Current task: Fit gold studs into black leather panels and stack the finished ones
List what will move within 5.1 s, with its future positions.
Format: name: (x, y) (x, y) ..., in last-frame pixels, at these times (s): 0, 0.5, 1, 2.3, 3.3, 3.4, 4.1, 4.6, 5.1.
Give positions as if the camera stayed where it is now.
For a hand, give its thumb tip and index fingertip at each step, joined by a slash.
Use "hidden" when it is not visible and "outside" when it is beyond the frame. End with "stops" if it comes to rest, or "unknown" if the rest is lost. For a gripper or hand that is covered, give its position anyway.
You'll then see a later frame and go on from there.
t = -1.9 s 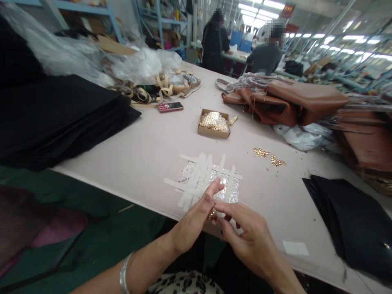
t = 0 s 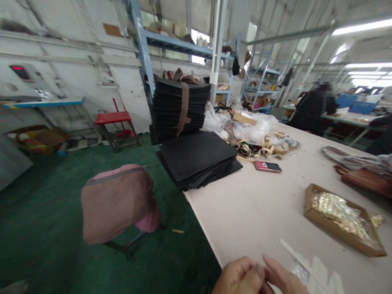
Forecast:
stack of black leather panels: (197, 154) (197, 154) (199, 150) (199, 150) (198, 149) (199, 150) (230, 188) (241, 200) (242, 205)

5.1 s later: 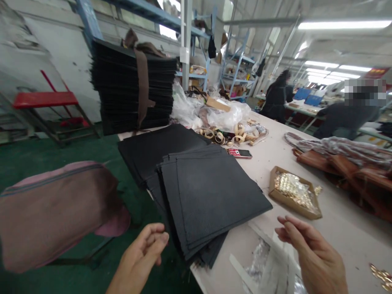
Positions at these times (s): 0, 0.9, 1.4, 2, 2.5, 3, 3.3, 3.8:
stack of black leather panels: (211, 198) (211, 202) (211, 206) (208, 243) (221, 212) (224, 208) (221, 185) (221, 185)
black leather panel: hidden hidden hidden hidden (223, 210) (230, 197) (226, 195) (245, 242)
left hand: (165, 231)/(163, 230) (172, 217)/(164, 215) (173, 226)/(165, 216) (158, 272)/(173, 223) (226, 165)/(234, 156) (190, 177)/(192, 182) (184, 219)/(190, 218) (208, 270)/(204, 269)
right hand: (285, 222)/(283, 218) (241, 170)/(239, 172) (240, 181)/(239, 183) unknown

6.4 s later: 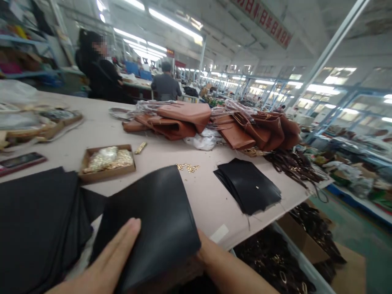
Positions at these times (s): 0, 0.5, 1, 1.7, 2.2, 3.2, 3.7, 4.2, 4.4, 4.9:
black leather panel: hidden hidden (162, 250) (161, 234) (162, 234) (153, 236) (192, 216) (250, 186) stops
gold stud: hidden hidden (169, 247) (170, 244) (169, 245) (161, 244) (199, 219) (258, 189) (258, 189) hidden

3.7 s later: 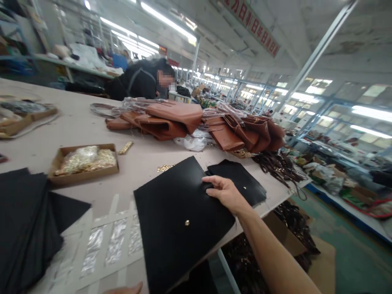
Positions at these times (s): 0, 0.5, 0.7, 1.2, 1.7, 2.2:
black leather panel: (181, 219) (239, 187) (239, 187) (239, 187) hidden hidden
black leather panel: (15, 225) (15, 225) (15, 225) (15, 225) (15, 225) outside
gold stud: (187, 222) (247, 190) (247, 190) hidden hidden hidden
right hand: (207, 192)/(202, 180) (249, 174)/(248, 170) (198, 216)/(197, 208) outside outside outside

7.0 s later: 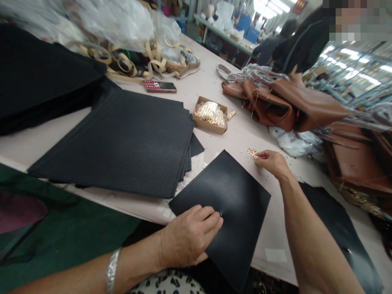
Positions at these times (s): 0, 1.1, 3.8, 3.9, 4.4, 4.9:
black leather panel: (224, 212) (232, 213) (323, 223) stops
gold stud: (221, 215) (224, 215) (337, 228) (337, 228) (337, 228) hidden
left hand: (210, 252)/(223, 222) (213, 252)/(219, 227) (198, 222)/(227, 203) (192, 213)/(224, 198) (191, 249)/(204, 193) (165, 260)/(187, 190)
right hand: (256, 158)/(256, 157) (224, 213)/(221, 214) (377, 264)/(377, 259) (343, 251)/(343, 244) (198, 245)/(187, 239) (177, 235)/(164, 236)

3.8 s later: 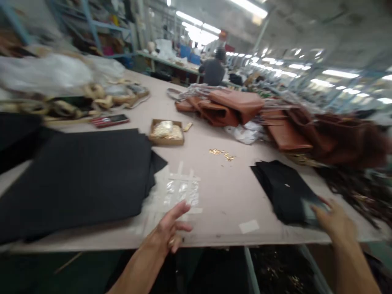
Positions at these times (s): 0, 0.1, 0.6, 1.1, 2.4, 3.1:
black leather panel: (76, 176) (76, 176) (76, 176) (76, 176) (86, 229) (72, 245)
gold stud: hidden hidden hidden hidden (99, 217) (67, 248)
left hand: (153, 226)/(181, 201) (147, 222)/(179, 198) (140, 245)/(158, 201) (114, 263)/(141, 204) (33, 267)/(62, 250) (32, 285)/(63, 259)
right hand: (306, 199)/(307, 196) (285, 201)/(286, 196) (162, 247)/(149, 246) (138, 248)/(124, 254) (101, 216)/(96, 214) (67, 247)/(69, 242)

